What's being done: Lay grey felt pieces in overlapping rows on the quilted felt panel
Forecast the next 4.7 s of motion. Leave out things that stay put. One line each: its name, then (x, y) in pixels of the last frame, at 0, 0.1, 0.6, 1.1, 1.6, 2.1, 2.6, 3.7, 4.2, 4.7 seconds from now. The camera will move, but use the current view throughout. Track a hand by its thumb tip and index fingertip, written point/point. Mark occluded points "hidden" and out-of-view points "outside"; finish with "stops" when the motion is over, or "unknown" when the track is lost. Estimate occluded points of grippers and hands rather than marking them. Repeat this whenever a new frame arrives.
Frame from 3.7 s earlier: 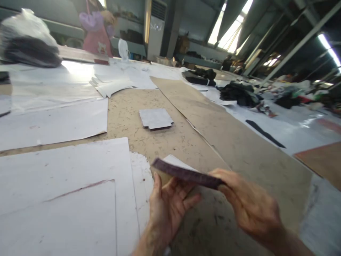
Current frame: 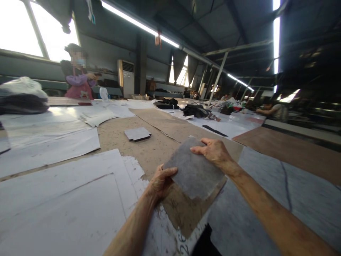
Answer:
thick stack of grey felt pieces: (194, 169) (192, 168) (184, 170) (177, 172) (185, 165) (195, 178) (225, 201) hidden hidden hidden
left hand: (178, 170)/(178, 164) (175, 166)/(175, 161) (160, 156)/(169, 159) (145, 158)/(166, 154) (162, 157)/(170, 158) (178, 168)/(179, 164) (204, 181)/(204, 175) unknown

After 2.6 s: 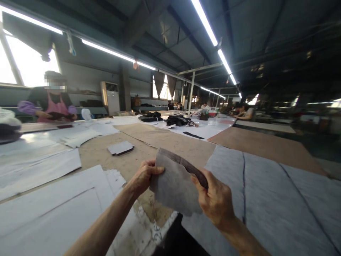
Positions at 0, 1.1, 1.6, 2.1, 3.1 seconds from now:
thick stack of grey felt pieces: (177, 182) hidden hidden outside outside

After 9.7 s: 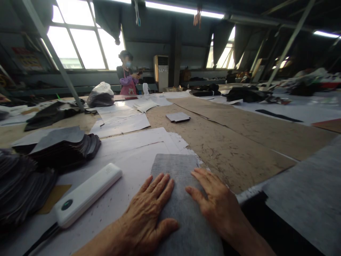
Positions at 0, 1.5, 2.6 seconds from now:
thick stack of grey felt pieces: (181, 199) (200, 215) outside
left hand: (176, 224)/(175, 182) (174, 203)/(181, 196) outside
right hand: (190, 185)/(191, 173) (218, 203)/(216, 193) outside/(247, 243)

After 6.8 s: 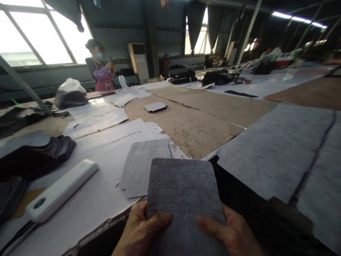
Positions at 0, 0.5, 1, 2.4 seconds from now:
left hand: (172, 213)/(174, 213) (169, 219)/(173, 203) (163, 221)/(171, 198) (165, 202)/(171, 199)
right hand: (199, 208)/(193, 197) (201, 207)/(199, 198) (204, 203)/(199, 192) (206, 204)/(198, 191)

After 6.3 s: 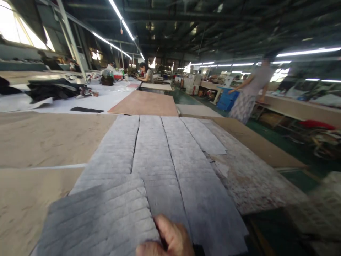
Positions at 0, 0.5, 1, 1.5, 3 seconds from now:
thick stack of grey felt pieces: hidden (208, 174) (227, 158) (222, 156) (219, 157)

